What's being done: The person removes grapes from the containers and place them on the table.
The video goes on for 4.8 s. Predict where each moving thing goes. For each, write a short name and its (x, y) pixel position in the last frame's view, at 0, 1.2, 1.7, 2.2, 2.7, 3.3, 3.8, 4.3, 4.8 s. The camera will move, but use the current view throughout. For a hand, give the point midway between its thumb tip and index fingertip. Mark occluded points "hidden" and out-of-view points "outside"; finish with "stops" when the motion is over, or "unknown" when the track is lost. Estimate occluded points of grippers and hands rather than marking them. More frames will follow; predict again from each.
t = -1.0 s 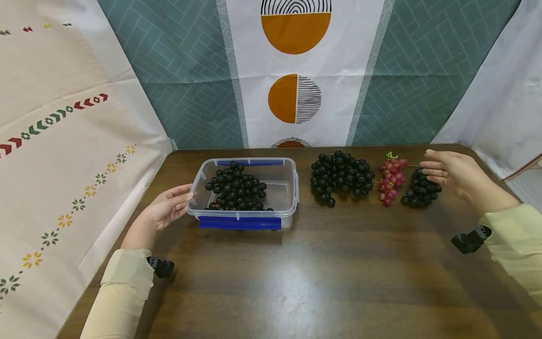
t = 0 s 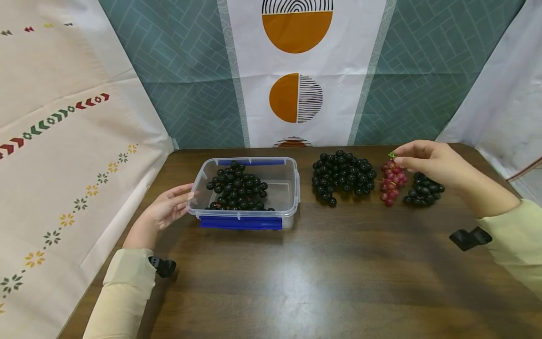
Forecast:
right hand: (393, 156) (328, 159) (308, 172) (293, 177) (275, 187) (260, 199) (259, 202) (260, 204) (261, 207)

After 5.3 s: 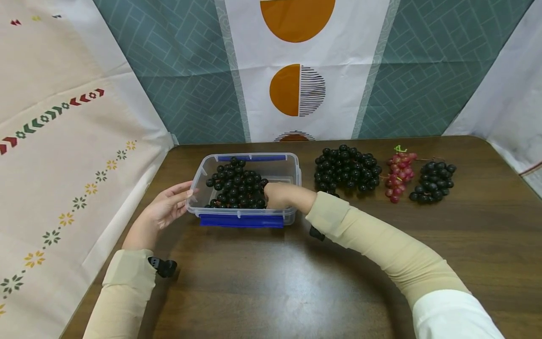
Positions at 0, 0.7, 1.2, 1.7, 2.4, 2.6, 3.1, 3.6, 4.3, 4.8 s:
right hand: (268, 209) (267, 208) (259, 193) (259, 189) (259, 184) (259, 182) (262, 175) (261, 175) (258, 185) (254, 180)

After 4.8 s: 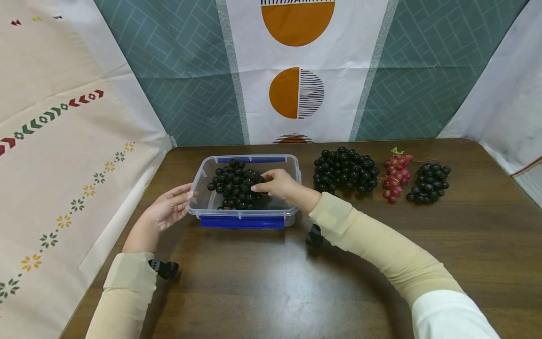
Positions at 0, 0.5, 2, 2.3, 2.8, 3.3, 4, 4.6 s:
long bunch of black grapes: (247, 191) (247, 191) (250, 186) (252, 185) (253, 184) (259, 180) (268, 172) (280, 165)
right hand: (254, 182) (253, 179) (258, 173) (255, 171) (257, 165) (263, 158) (279, 148) (296, 140)

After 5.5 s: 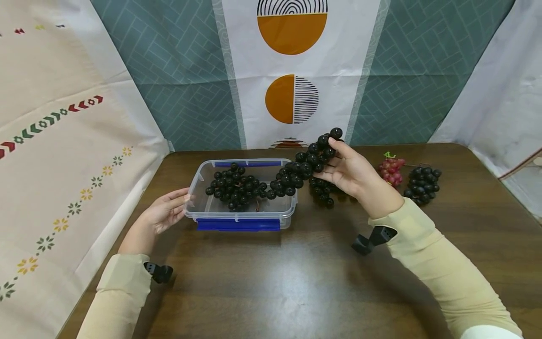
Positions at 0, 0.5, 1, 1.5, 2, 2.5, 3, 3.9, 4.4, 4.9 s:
long bunch of black grapes: (303, 167) (323, 171) (332, 178) (340, 185) (334, 200) (330, 215) (333, 219) stops
right hand: (325, 139) (342, 144) (356, 153) (365, 163) (355, 180) (353, 192) (361, 197) (365, 201) (366, 205) (371, 204)

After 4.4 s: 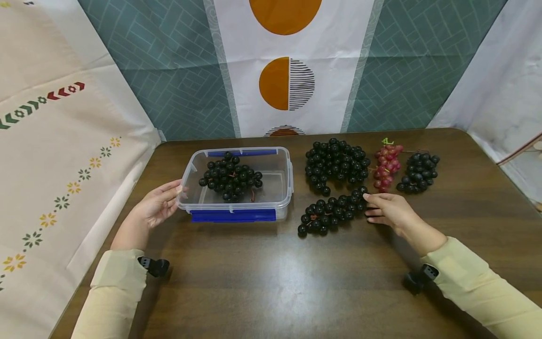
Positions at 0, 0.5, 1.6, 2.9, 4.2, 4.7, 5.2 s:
long bunch of black grapes: (333, 212) (318, 216) stops
right hand: (364, 195) (368, 193) (369, 180) (307, 171) (253, 180) (246, 182) (241, 185)

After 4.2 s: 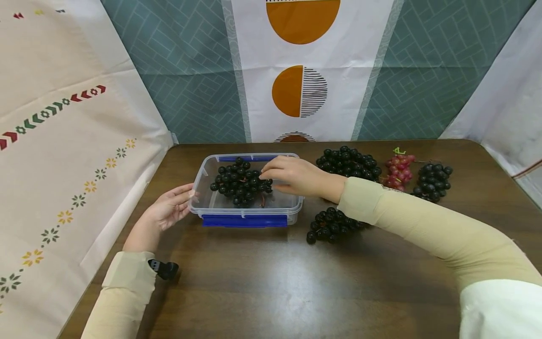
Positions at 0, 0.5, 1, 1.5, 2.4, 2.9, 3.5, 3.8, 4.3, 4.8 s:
right hand: (264, 184) (257, 186) (252, 189) (252, 190) (255, 191) (256, 190) (257, 189) (256, 187) (255, 182) (260, 185)

